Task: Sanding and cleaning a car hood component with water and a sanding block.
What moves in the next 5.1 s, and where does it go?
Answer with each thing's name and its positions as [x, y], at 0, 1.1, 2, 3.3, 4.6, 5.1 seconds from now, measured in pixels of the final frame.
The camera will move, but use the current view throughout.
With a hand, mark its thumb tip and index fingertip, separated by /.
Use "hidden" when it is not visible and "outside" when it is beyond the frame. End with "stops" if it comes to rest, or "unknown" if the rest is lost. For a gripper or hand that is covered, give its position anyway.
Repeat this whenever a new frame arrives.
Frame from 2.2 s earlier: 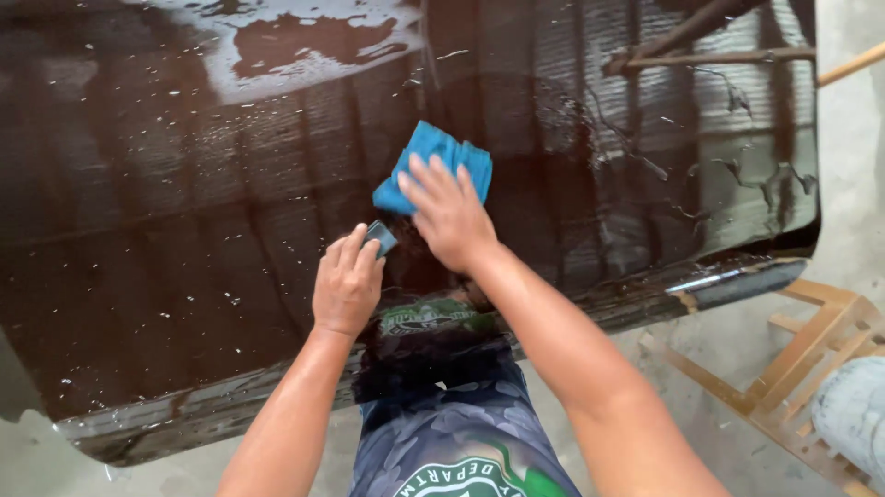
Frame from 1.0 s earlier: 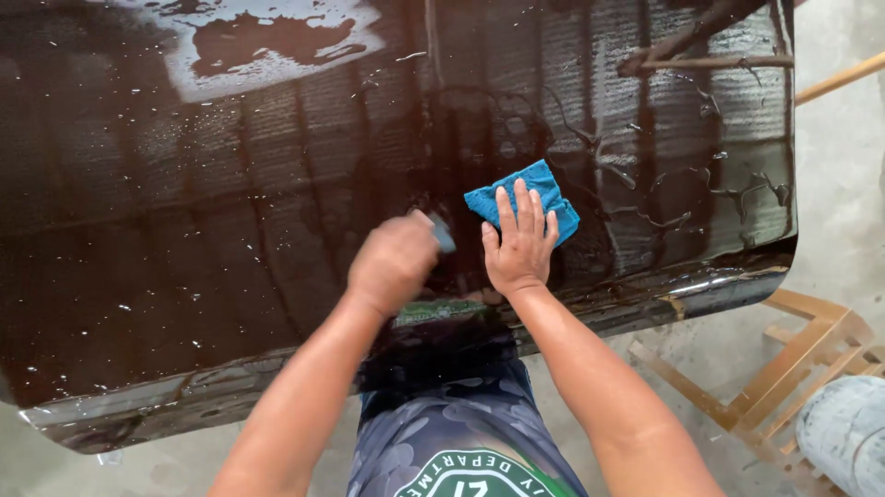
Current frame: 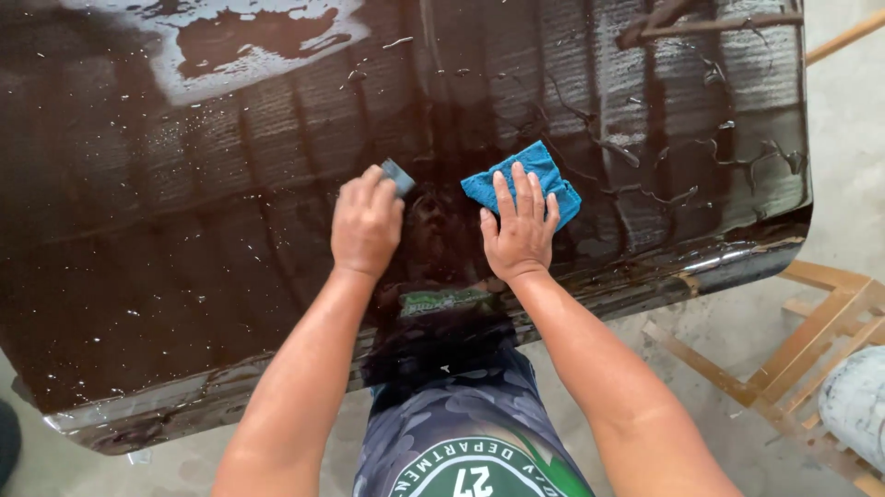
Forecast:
blue cloth: [526, 186] [523, 201] [528, 204] [527, 203] [537, 205] [542, 210]
sanding block with sandpaper wrap: [394, 179] [417, 249] [436, 257] [422, 207] [374, 184] [351, 219]
left hand: [395, 200]/[389, 180] [413, 265]/[410, 252] [428, 277]/[430, 264] [419, 228]/[418, 226] [375, 202]/[371, 192] [357, 239]/[348, 220]
right hand: [485, 214]/[498, 174] [484, 224]/[499, 188] [489, 226]/[505, 190] [489, 226]/[504, 191] [510, 231]/[518, 198] [518, 230]/[521, 212]

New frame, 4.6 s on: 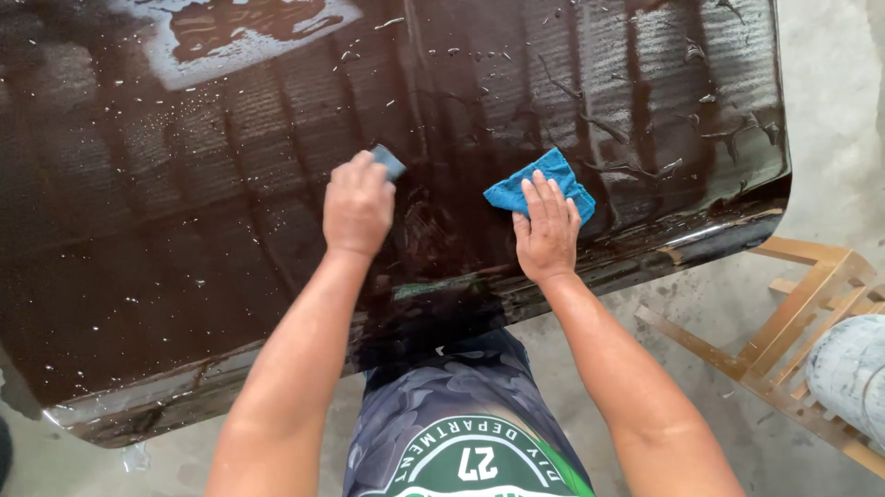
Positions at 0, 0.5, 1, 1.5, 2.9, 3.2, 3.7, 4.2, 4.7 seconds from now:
blue cloth: [545, 189] [550, 193] [476, 227] [511, 249] [524, 282] [567, 297] outside [804, 429] [849, 490]
sanding block with sandpaper wrap: [386, 164] [362, 201] [358, 237] [386, 274] [505, 284] [551, 300] [864, 456] [877, 455] [855, 453]
left hand: [386, 182]/[383, 172] [368, 221]/[359, 202] [361, 263]/[358, 245] [379, 298]/[380, 279] [511, 291]/[501, 272] [555, 309]/[546, 288] [856, 475]/[854, 448] outside/[869, 446] [868, 464]/[844, 446]
right hand: [518, 215]/[526, 182] [526, 213]/[529, 195] [450, 261]/[450, 241] [491, 273]/[490, 259] [520, 296]/[521, 273] [559, 319]/[568, 290] [880, 485]/outside [773, 431]/[818, 430] outside/[866, 474]

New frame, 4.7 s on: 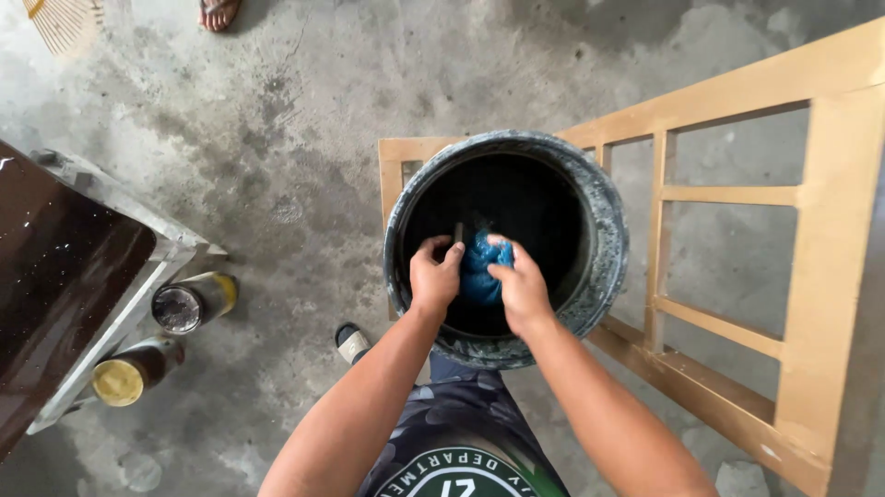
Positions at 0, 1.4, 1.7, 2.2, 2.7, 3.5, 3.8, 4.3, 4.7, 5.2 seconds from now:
blue cloth: [485, 265] [478, 245] [470, 271] [441, 367] [451, 294] [433, 286] [474, 331] [333, 389] outside outside
sanding block with sandpaper wrap: [456, 239] [444, 266] [435, 262] [435, 259] [457, 251] [416, 260] [467, 260] [391, 325] [140, 392] outside
left hand: [463, 241]/[453, 238] [448, 272]/[445, 267] [442, 272]/[437, 267] [444, 263]/[437, 258] [461, 262]/[453, 255] [417, 265]/[410, 261] [467, 276]/[467, 269] [392, 344]/[383, 324] [148, 404]/[152, 383] outside
right hand: [491, 268]/[489, 239] [494, 248]/[507, 216] [480, 287]/[485, 269] [534, 327]/[532, 319] [488, 238]/[475, 240] [463, 270]/[455, 262] [520, 285]/[511, 269] [418, 275]/[405, 287] [154, 364]/[146, 340] outside

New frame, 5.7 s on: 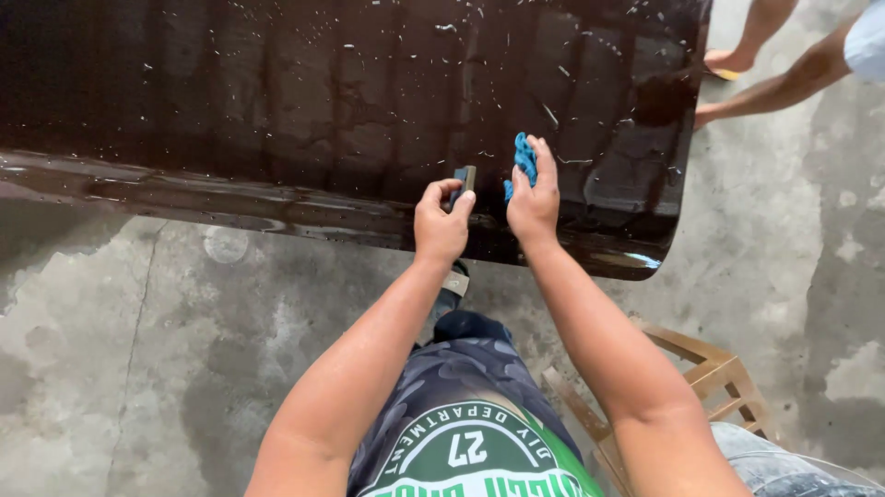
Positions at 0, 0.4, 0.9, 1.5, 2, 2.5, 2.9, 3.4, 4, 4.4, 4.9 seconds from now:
blue cloth: [523, 160] [455, 127] [459, 133] [459, 133] [459, 133] [460, 142] [524, 59] [532, 112] [355, 143] [416, 160] [392, 153]
sanding block with sandpaper wrap: [463, 185] [411, 154] [429, 136] [527, 57] hidden hidden hidden hidden hidden hidden hidden
left hand: [471, 199]/[463, 192] [415, 169]/[404, 150] [423, 157]/[425, 127] [429, 163]/[413, 114] [406, 179]/[388, 134] [408, 177]/[392, 131] [355, 181]/[339, 135] [352, 185]/[329, 138] [360, 185]/[338, 139] [411, 192]/[399, 158] [400, 182]/[406, 182]
right hand: [518, 174]/[531, 145] [455, 181]/[479, 141] [436, 136]/[437, 129] [550, 71]/[558, 69] [593, 19]/[612, 10] [441, 229]/[451, 189] [507, 120]/[540, 90] [531, 176]/[556, 149] [386, 206]/[376, 177] [444, 188]/[444, 177] [435, 181]/[434, 175]

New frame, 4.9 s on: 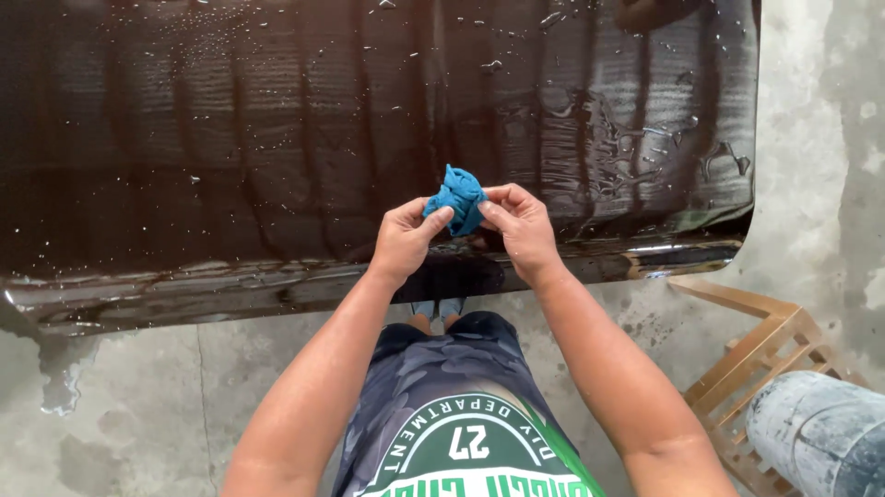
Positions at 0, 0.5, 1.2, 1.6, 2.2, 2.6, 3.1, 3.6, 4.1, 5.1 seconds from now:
blue cloth: [458, 200] [450, 198] [488, 191] [497, 198] [530, 175] [525, 185] [528, 191] [551, 159] [555, 156] [494, 172]
left hand: [449, 211]/[453, 209] [427, 194]/[443, 186] [467, 189]/[455, 155] [449, 173]/[457, 157] [416, 149]/[425, 123] [473, 149]/[468, 149] [481, 188]/[480, 175] [460, 197]/[456, 180] [422, 204]/[414, 176] [400, 217]/[391, 186]
right hand: [483, 202]/[480, 196] [453, 210]/[458, 177] [520, 165]/[513, 156] [526, 200]/[532, 177] [593, 197]/[604, 172] [547, 187]/[545, 194] [528, 187]/[533, 175] [531, 194]/[561, 155] [525, 193]/[545, 155] [470, 212]/[474, 173]

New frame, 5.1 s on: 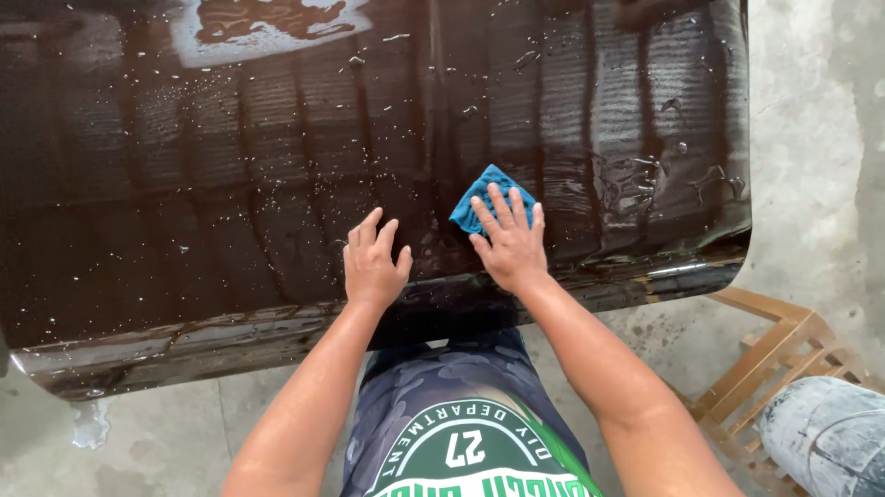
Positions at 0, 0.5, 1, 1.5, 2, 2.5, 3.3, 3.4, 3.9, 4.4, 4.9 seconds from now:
blue cloth: [492, 202] [524, 210] [580, 211] [581, 225] [608, 226] stops
sanding block with sandpaper wrap: hidden hidden [557, 5] [557, 5] outside [504, 53] [490, 189] [491, 187] [471, 207] [449, 212] [449, 207]
left hand: [405, 251]/[394, 222] [419, 261]/[412, 226] [449, 271]/[449, 233] [469, 178]/[450, 130] outside [480, 75]/[473, 57] [469, 235]/[480, 198] [481, 242]/[480, 198] [454, 218]/[464, 211] [443, 226]/[434, 218] [448, 218]/[445, 203]
right hand: [474, 239]/[474, 201] [497, 234]/[505, 196] [535, 230]/[553, 194] [550, 199]/[565, 172] [546, 78]/[565, 41] [519, 93]/[535, 75] [480, 217]/[490, 200] [483, 218]/[491, 201] [480, 223]/[478, 191] [448, 225]/[457, 219] [448, 237]/[455, 215]

